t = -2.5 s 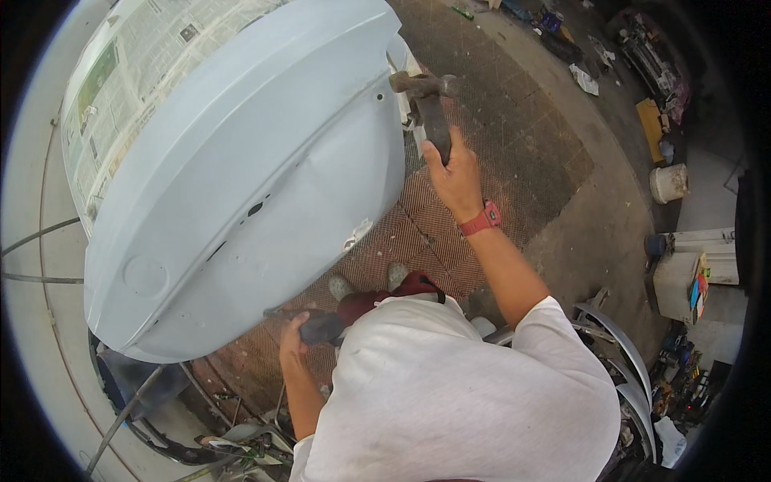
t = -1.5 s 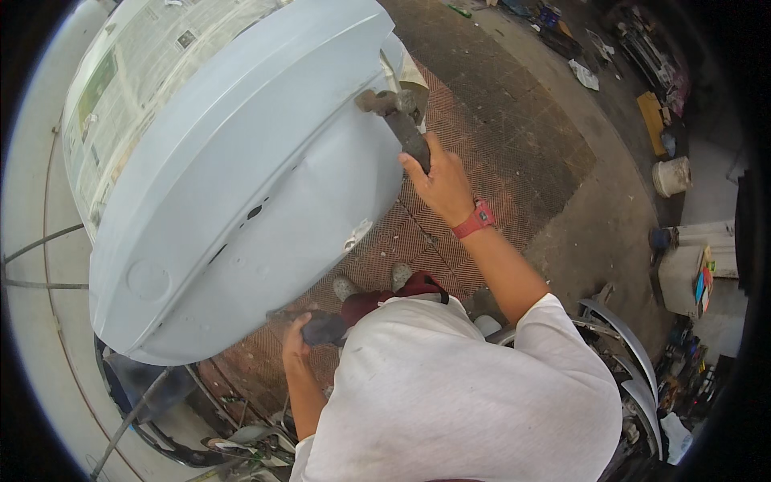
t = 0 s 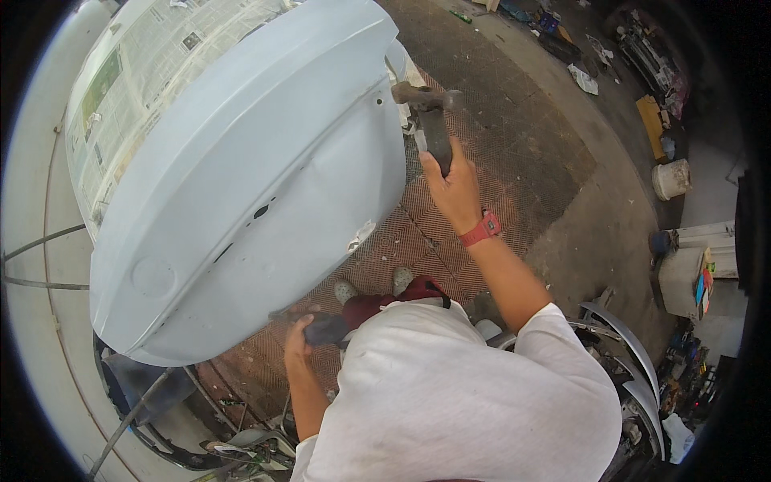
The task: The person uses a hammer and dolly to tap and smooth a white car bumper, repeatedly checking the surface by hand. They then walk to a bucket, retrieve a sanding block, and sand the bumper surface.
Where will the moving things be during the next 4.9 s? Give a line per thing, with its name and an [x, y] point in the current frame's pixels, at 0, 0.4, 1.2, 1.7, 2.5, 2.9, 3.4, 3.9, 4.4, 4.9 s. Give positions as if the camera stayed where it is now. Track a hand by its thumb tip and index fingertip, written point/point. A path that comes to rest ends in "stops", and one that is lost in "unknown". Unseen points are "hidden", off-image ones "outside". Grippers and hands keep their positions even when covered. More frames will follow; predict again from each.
ball-peen hammer with dark handle: [434, 125] [403, 130] [417, 122] [418, 119] [434, 95] [421, 93] [432, 117] [431, 142] [407, 162] [387, 170]
left hand: [310, 316]/[299, 301] [311, 318]/[297, 302] [311, 318]/[300, 303] [310, 317]/[299, 303] [312, 316]/[302, 302] [311, 315]/[301, 299] [314, 314]/[305, 297] [322, 314]/[320, 295] [327, 317]/[332, 301] [326, 320]/[323, 296]
right hand: [421, 154]/[435, 149] [404, 162]/[418, 153] [411, 156]/[426, 149] [413, 150]/[429, 140] [421, 123]/[436, 113] [417, 120]/[434, 115] [414, 101]/[420, 115] [401, 144]/[410, 152] [382, 168]/[390, 179] [372, 171]/[385, 179]

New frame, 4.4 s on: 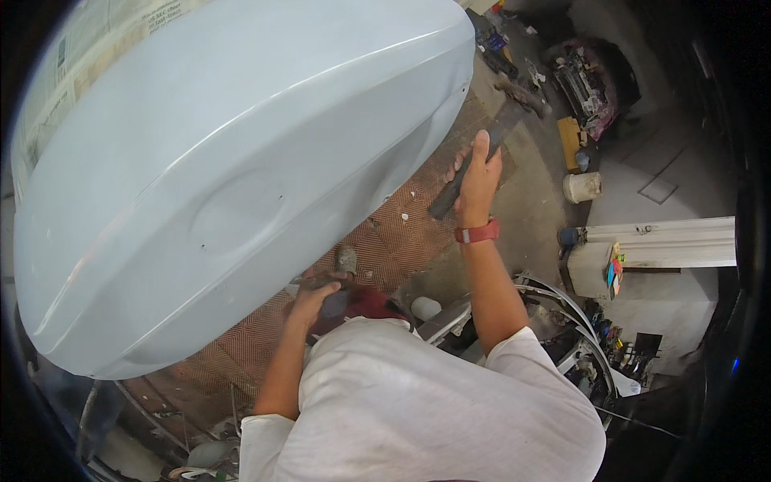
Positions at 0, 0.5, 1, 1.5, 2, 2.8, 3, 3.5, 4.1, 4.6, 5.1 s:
ball-peen hammer with dark handle: [496, 133] [472, 134] [475, 103] [474, 98] [470, 152] [440, 260] [442, 222] [418, 243] [386, 282] [361, 308] [232, 411]
blue rag bunched with yellow-handled scraper: [333, 304] [331, 311] [324, 311] [318, 307] [323, 313] [323, 310] [299, 311] [252, 344] [225, 367] [199, 380] [176, 389]
left hand: [337, 285]/[335, 269] [333, 289]/[319, 265] [323, 286]/[301, 269] [315, 287]/[290, 271] [313, 293]/[297, 280] [302, 299]/[302, 288] [275, 304]/[274, 292] [230, 343]/[215, 324] [211, 360]/[201, 330] [194, 375]/[186, 341] [176, 390]/[173, 346]
right hand: [478, 131]/[468, 142] [466, 132]/[459, 141] [473, 107]/[474, 111] [475, 114]/[473, 113] [463, 158]/[456, 163] [434, 254]/[441, 254] [436, 229]/[447, 230] [414, 258]/[427, 255] [381, 295]/[391, 295] [343, 317]/[360, 314] [209, 412]/[225, 401]

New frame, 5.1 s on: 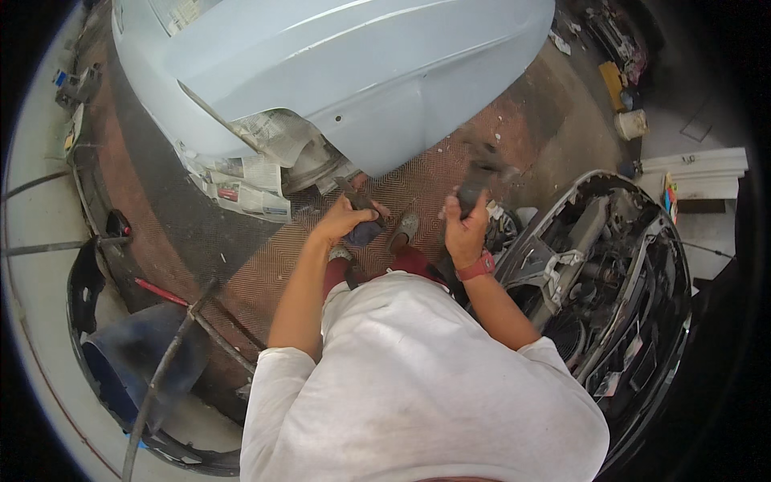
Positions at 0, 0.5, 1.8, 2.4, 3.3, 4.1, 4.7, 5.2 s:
ball-peen hammer with dark handle: [475, 187] [396, 147] [401, 159] [391, 165] [418, 153] [403, 160] [413, 162] [401, 148]
right hand: [448, 197]/[458, 189] [388, 174]/[403, 158] [384, 178]/[399, 161] [379, 181]/[395, 171] [399, 165]/[417, 154] [388, 171]/[405, 157] stops

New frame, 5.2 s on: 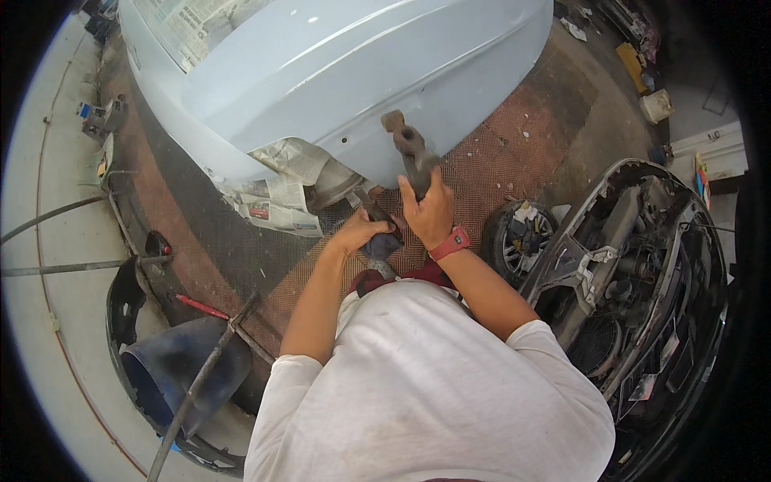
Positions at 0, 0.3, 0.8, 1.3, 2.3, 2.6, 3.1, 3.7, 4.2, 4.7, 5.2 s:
ball-peen hammer with dark handle: [414, 159] [397, 170] [455, 190] [499, 227] [526, 179] [543, 185] [532, 216] [535, 215] [528, 215] stops
blue rag bunched with yellow-handled scraper: [381, 241] [381, 242] [383, 241] [384, 248] [493, 195] [506, 189] [496, 216] [500, 214] [492, 211] [495, 222] [495, 219]
left hand: [390, 226]/[385, 193] [392, 226]/[392, 199] [392, 227]/[382, 190] [392, 232]/[382, 204] [492, 148]/[464, 131] [511, 196]/[499, 130] [328, 202]/[339, 125] [417, 140]/[441, 74] [340, 191]/[350, 123] unknown
right hand: [401, 179]/[416, 166] [392, 185]/[407, 173] [435, 198]/[447, 193] [487, 236]/[499, 236] [501, 194]/[506, 184] [516, 195]/[522, 180] [505, 219]/[512, 208] [509, 218]/[516, 206] [503, 214]/[507, 206] [506, 225]/[510, 219] [505, 223]/[509, 215]

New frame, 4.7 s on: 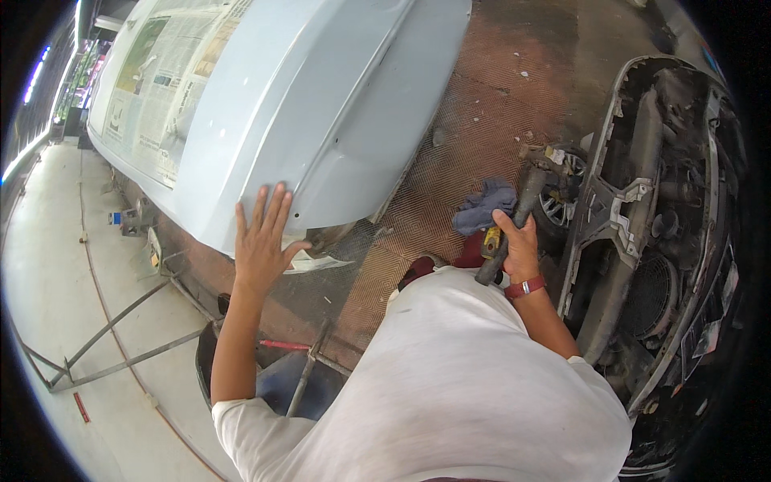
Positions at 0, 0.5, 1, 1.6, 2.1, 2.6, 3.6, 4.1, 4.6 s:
ball-peen hammer with dark handle: [526, 200] [523, 195] [515, 196] [529, 190] [542, 183] [528, 169] [524, 158] [493, 127] [392, 80]
blue rag bunched with yellow-handled scraper: [485, 211] [484, 209] [477, 212] [487, 205] [501, 195] [491, 182] [487, 174] [446, 159] [358, 219]
right hand: [496, 213]/[503, 199] [494, 211]/[501, 196] [487, 211]/[493, 195] [498, 207]/[506, 192] [512, 197]/[520, 183] [500, 182]/[505, 172] [498, 170]/[505, 158] [454, 164]/[460, 140] [385, 132]/[403, 114]

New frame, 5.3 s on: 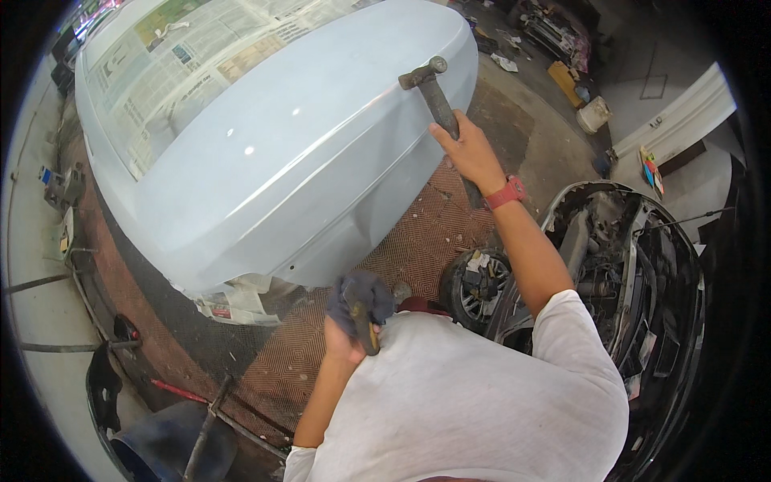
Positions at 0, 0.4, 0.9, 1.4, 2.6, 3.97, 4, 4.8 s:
ball-peen hammer with dark handle: [438, 108] [441, 106] [444, 114] [438, 116] [451, 218] [520, 230] [520, 230] [497, 216]
blue rag bunched with yellow-handled scraper: [360, 305] [347, 301] [336, 308] [326, 307] [407, 231] [497, 230] [497, 231] [476, 224]
left hand: [334, 288]/[363, 283] [327, 285]/[354, 280] [313, 295]/[335, 287] [307, 290]/[328, 291] [392, 220]/[398, 222] [431, 131]/[411, 81] [427, 139]/[407, 87] [430, 134]/[405, 78]
right hand: [433, 125]/[444, 131] [434, 121]/[444, 129] [434, 133]/[442, 141] [433, 135]/[443, 139] [425, 250]/[430, 224] [502, 231]/[504, 224] [502, 232]/[503, 225] [480, 227]/[481, 217]

